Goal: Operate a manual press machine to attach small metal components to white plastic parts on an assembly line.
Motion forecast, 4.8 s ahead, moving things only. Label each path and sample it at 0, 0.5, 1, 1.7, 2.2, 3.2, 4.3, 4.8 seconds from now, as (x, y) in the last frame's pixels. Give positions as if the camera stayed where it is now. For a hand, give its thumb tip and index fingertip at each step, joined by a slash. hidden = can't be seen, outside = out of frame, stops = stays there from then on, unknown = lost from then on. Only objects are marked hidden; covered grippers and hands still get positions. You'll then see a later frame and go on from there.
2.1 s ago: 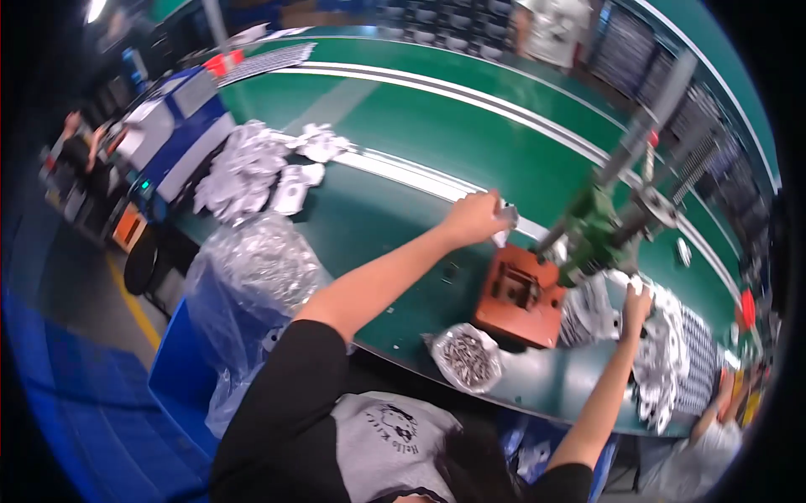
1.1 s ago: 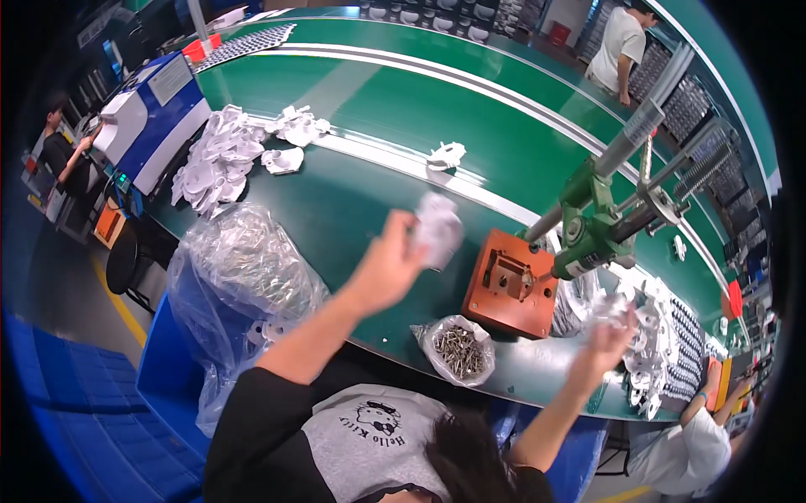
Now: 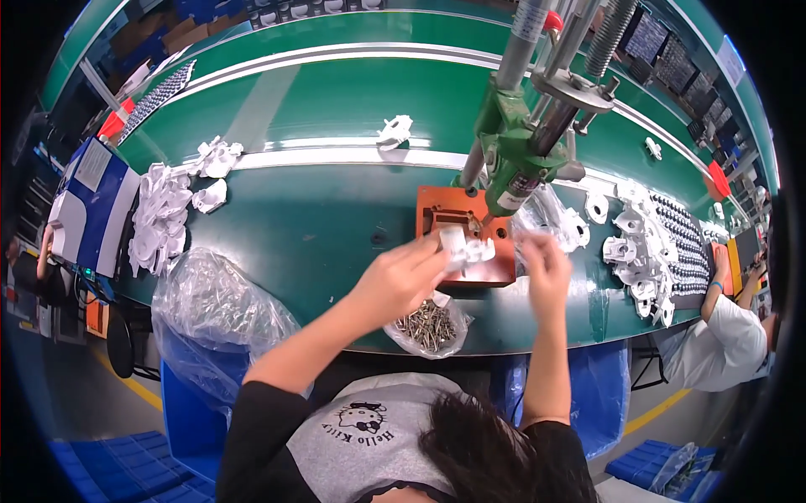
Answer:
press lever with red knob: (552, 44) (552, 44) (552, 44) (552, 44) (552, 44) (552, 44) (539, 63) (634, 226)
white plastic base with tube: (458, 248) (473, 229) (458, 229) (443, 231) (433, 234) (428, 231) (408, 225) (453, 215)
white plastic plate with hole: (479, 250) (488, 243) (471, 244) (440, 250) (432, 254) (436, 249) (424, 241) (469, 230)
small metal pin: hidden hidden hidden hidden hidden (491, 228) (473, 219) hidden
left hand: (439, 275)/(443, 255) (455, 249)/(459, 236) (454, 256)/(457, 242) (459, 252)/(461, 239) (458, 251)/(457, 242) (458, 252)/(460, 240) (463, 253)/(464, 243) (446, 248)/(451, 235)
right hand: (528, 244)/(525, 233) (552, 229)/(549, 220) (552, 219)/(552, 212) (492, 257)/(494, 243) (429, 322)/(425, 315) (503, 225)/(502, 227) (584, 93)/(577, 91) (689, 360)/(674, 350)

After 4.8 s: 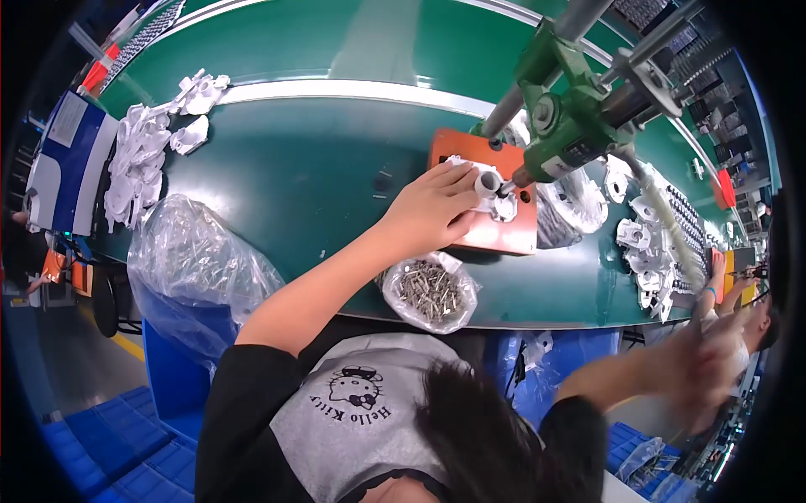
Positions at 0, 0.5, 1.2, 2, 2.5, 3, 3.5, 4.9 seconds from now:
press lever with red knob: (671, 226) (705, 129) (626, 24) stops
white plastic base with tube: (485, 185) (502, 196) (471, 87) stops
white plastic plate with hole: (502, 206) (513, 218) (477, 86) stops
white plastic base with tube: (189, 136) (189, 136) (189, 136) (353, 199) (452, 284) (484, 228) (493, 185) (476, 191)
white plastic plate with hole: hidden hidden (618, 218) (571, 241) (479, 274) (498, 240) (507, 204) (502, 209)
left hand: (460, 208)/(468, 194) (472, 196)/(482, 160) (337, 80)/(323, 59) (339, 197)/(343, 202) (459, 327)/(449, 285) (444, 238)/(456, 225) (477, 212)/(486, 194) (474, 232)/(473, 208)
right hand: (690, 382)/(679, 367) (752, 150)/(750, 126) (609, 224)/(609, 212) (564, 271)/(589, 237) (494, 307)/(489, 232) (562, 212)/(560, 203) (573, 199)/(575, 196) (516, 182)/(521, 186)

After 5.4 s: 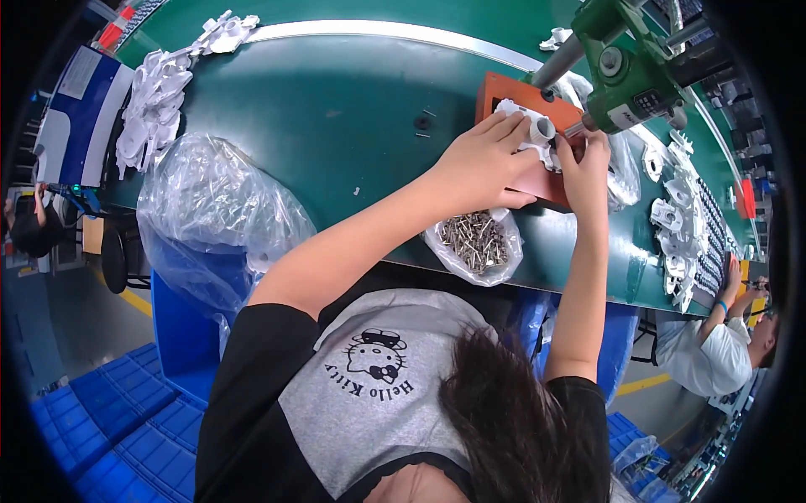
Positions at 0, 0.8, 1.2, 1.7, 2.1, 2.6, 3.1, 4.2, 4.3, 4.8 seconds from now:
white plastic base with tube: (536, 130) (535, 130) (542, 130) (541, 129) (540, 128) (535, 132) (543, 131) (527, 132) (521, 132) (471, 196)
white plastic plate with hole: (550, 155) (551, 157) (557, 158) (556, 157) (555, 156) (550, 158) (558, 157) (543, 159) (538, 159) (477, 201)
small metal pin: hidden (464, 243) (557, 199) (569, 182) (561, 140) (559, 141) (564, 143) (549, 145) hidden hidden
left hand: (525, 197)/(527, 156) (518, 194)/(529, 151) (521, 192)/(536, 151) (524, 193)/(534, 152) (523, 195)/(533, 152) (514, 195)/(530, 154) (523, 197)/(535, 154) (510, 198)/(523, 155) (503, 199)/(520, 154) (445, 237)/(444, 197)
right hand: (561, 138)/(571, 133) (477, 244)/(477, 236) (563, 197)/(562, 188) (570, 187)/(566, 180) (567, 142)/(564, 140) (561, 133)/(556, 126) (567, 146)/(564, 136) (557, 153)/(558, 139) (594, 142)/(591, 126) (685, 152)/(692, 151)

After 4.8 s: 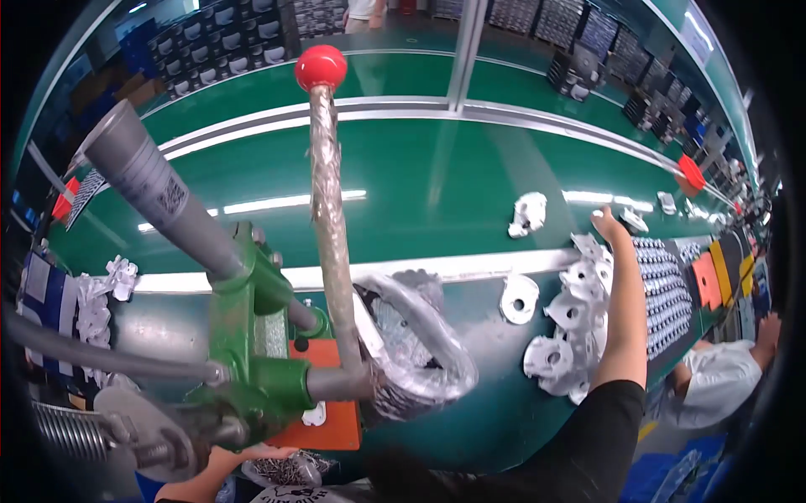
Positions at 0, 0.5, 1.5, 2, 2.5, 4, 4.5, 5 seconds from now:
press lever with red knob: (329, 214) (329, 214) (329, 214) (353, 137) (451, 457) (194, 267) stops
white plastic base with tube: (311, 412) (304, 410) (269, 419) (187, 457) (176, 463) (99, 327) stops
white plastic plate with hole: (317, 415) (313, 412) (293, 438) (198, 475) (186, 481) (97, 326) stops
white plastic base with tube: hidden hidden hidden hidden hidden (93, 332) (111, 363) (133, 391)
white plastic plate with hole: hidden hidden hidden hidden hidden (547, 256) (507, 371) (253, 471)
large clear plastic bag: (145, 430) (145, 430) (145, 430) (145, 430) (145, 430) (145, 430) (166, 439) (156, 457)
bunch of white plastic plates: (574, 321) (570, 310) (560, 342) (551, 386) stops
left hand: (291, 452)/(285, 420) (297, 457)/(288, 418) (301, 427)/(292, 401) (307, 430)/(299, 400) (312, 430)/(302, 399) (108, 332)/(87, 319) (124, 374)/(113, 361) (116, 385)/(118, 378)
right hand: (589, 213)/(600, 203) (570, 218)/(581, 211) (549, 279)/(554, 276) (384, 3)/(369, 26) outside (554, 266)/(564, 252) (514, 369)/(530, 339) (249, 468)/(232, 429)

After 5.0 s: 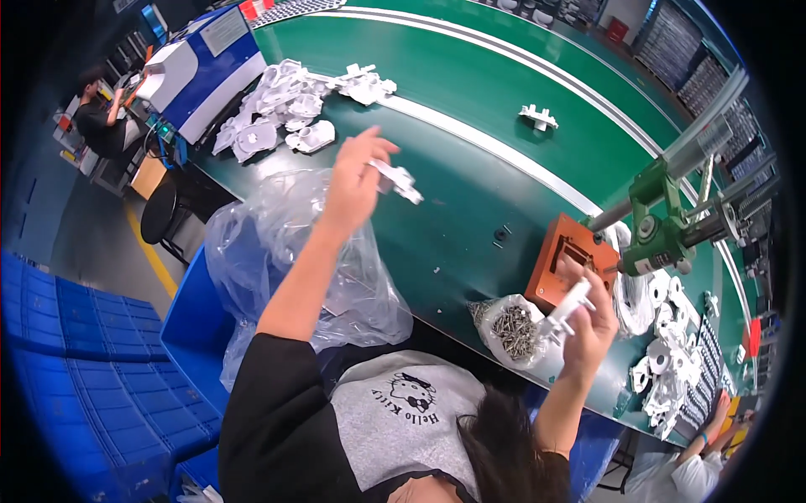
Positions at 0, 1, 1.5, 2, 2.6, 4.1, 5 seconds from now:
white plastic base with tube: (395, 180) (502, 289) (551, 271) (568, 297) (583, 261) stops
white plastic plate with hole: (565, 311) (515, 296) (557, 284) (577, 306) (587, 281) (589, 286) (591, 289)
left hand: (370, 161)/(384, 157) (508, 252)/(516, 264) (536, 292)/(536, 279) (555, 328)/(557, 306) (565, 271)/(577, 266) (571, 280)/(578, 271) (571, 280)/(576, 273)
right hand: (573, 304)/(578, 265) (527, 287)/(528, 272) (564, 289)/(583, 265) (578, 310)/(596, 286) (626, 302)/(627, 299) (587, 302)/(598, 296) (610, 283)/(605, 281)

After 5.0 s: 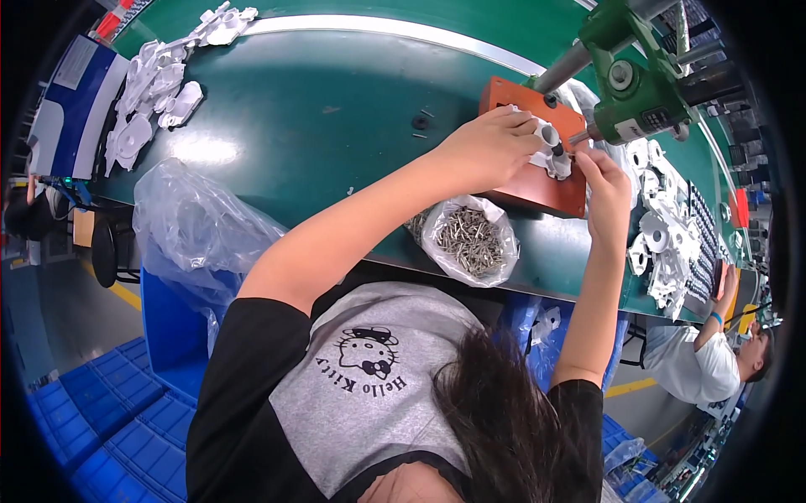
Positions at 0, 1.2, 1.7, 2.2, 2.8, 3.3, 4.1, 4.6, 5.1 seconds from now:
press lever with red knob: (683, 31) (683, 31) (726, 142) hidden hidden hidden hidden hidden hidden
white plastic base with tube: (544, 136) (542, 130) (566, 127) (642, 155) outside outside stops
white plastic plate with hole: (557, 163) (556, 157) (579, 156) (643, 184) outside outside stops
white plastic base with tube: (180, 104) (180, 104) (180, 104) (180, 104) (180, 104) (177, 114) (518, 220) (513, 210) (591, 147)
white plastic plate with hole: hidden hidden hidden hidden (636, 256) (618, 252) (517, 229) (495, 210) (560, 153)
left hand: (528, 158)/(532, 147) (528, 167)/(532, 148) (525, 165)/(529, 146) (522, 150)/(533, 113) (452, 21)/outside (210, 102)/(193, 98) (491, 172)/(504, 191) (471, 146)/(488, 159) (513, 163)/(520, 137)
right hand: (581, 154)/(573, 151) (597, 135)/(599, 125) (745, 181)/(763, 193) unknown

